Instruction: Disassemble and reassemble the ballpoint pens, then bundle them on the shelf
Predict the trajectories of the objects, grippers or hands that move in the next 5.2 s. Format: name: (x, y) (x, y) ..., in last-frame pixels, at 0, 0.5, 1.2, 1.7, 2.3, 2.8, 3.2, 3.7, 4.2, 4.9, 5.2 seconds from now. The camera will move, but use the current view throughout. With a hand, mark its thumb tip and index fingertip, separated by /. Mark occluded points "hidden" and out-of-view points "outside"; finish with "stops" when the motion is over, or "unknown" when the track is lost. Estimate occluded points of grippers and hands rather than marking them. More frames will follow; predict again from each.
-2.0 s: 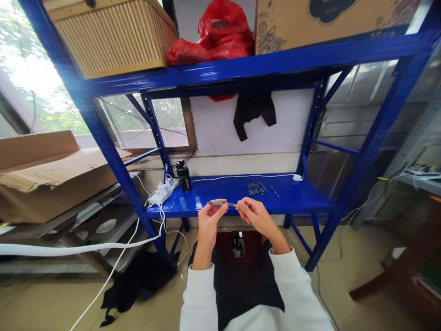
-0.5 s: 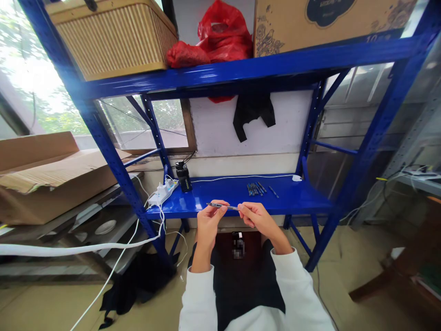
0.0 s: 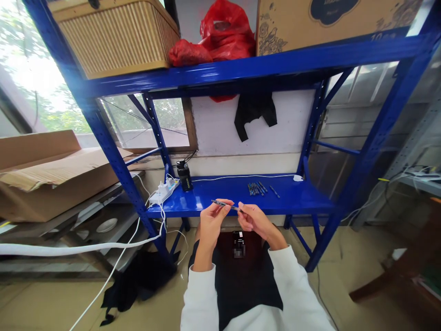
grey ballpoint pen: (228, 205) (229, 205) (260, 196) (269, 202) (268, 203) (262, 188) (266, 188) (280, 187) (274, 190) (266, 185) (268, 183)
left hand: (231, 205)/(231, 203) (230, 204)/(230, 203) (237, 214)/(236, 210) (233, 211)/(234, 209) (233, 211)/(234, 210) (239, 212)/(240, 211) (243, 211)/(243, 212) (233, 201)/(234, 204) (244, 192)/(245, 193) (257, 195)/(256, 185) (255, 190)/(255, 184)
right hand: (239, 203)/(242, 219) (238, 201)/(240, 214) (273, 187)/(270, 191) (274, 188)/(276, 188) (278, 188)/(280, 190) (273, 186)/(273, 192) (271, 194)/(276, 202) (280, 191)/(279, 192) (273, 191)/(277, 193) (266, 186)/(266, 185) (269, 185)/(267, 181)

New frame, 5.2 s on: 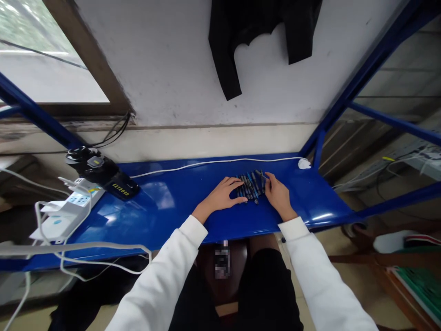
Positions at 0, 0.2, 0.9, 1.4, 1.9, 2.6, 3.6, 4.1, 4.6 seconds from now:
grey ballpoint pen: (267, 178) (272, 172) (269, 175) (264, 173) (257, 172) (255, 171) (240, 176) (228, 178) (212, 178)
bunch of blue and grey ballpoint pens: (252, 186) (250, 187) (249, 188) (251, 191) (248, 191) (248, 190) (233, 192) (221, 193) (205, 194)
left hand: (248, 201)/(247, 184) (248, 202)/(246, 185) (248, 205)/(245, 186) (258, 211)/(259, 183) (258, 207)/(257, 180) (256, 205)/(258, 185) (244, 206)/(242, 186) (230, 208)/(230, 187) (213, 207)/(213, 187)
right hand: (268, 182)/(265, 174) (274, 182)/(268, 172) (261, 183)/(263, 176) (258, 188)/(252, 178) (256, 189)/(250, 183) (258, 188)/(252, 178) (242, 195)/(235, 181) (228, 196)/(222, 183) (210, 196)/(206, 185)

